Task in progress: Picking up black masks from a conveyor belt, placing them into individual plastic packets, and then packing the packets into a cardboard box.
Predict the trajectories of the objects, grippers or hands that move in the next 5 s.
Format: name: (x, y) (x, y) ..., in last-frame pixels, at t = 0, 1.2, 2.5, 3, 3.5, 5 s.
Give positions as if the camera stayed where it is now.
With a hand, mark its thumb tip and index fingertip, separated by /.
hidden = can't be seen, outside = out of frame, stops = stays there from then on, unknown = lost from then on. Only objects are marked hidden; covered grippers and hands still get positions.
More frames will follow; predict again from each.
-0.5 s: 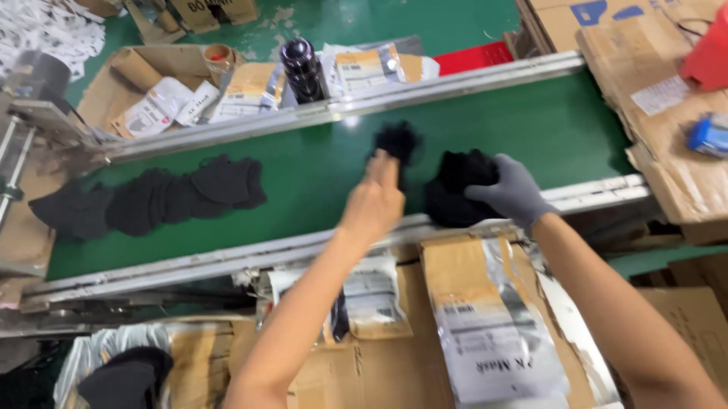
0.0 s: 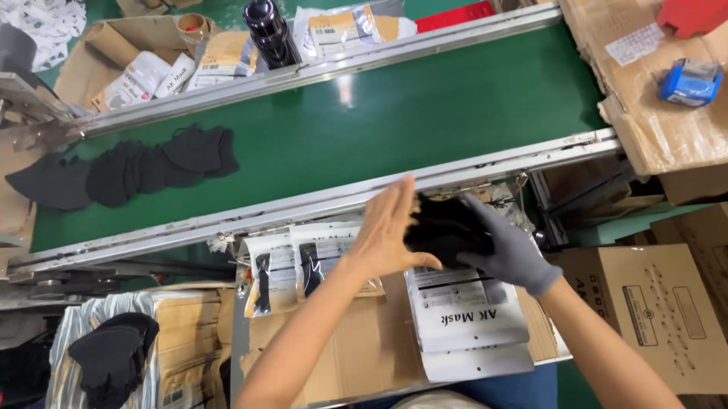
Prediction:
stack of black masks: (448, 231) (465, 254) (488, 328) hidden hidden hidden
AK Mask plastic packet: (464, 290) (472, 302) (428, 326) (421, 320) (317, 269) hidden
AK Mask cardboard box: (645, 316) (645, 316) (645, 316) (645, 316) hidden outside
left hand: (441, 266)/(407, 175) (460, 324)/(459, 299) (488, 330)/(483, 288) (427, 294)/(428, 287) (280, 246)/(252, 227) (649, 306)/(645, 259)
right hand: (461, 251)/(471, 188) (476, 275)/(464, 244) (470, 352)/(456, 340) (442, 309)/(448, 285) (380, 278)/(385, 264) (612, 367)/(596, 347)

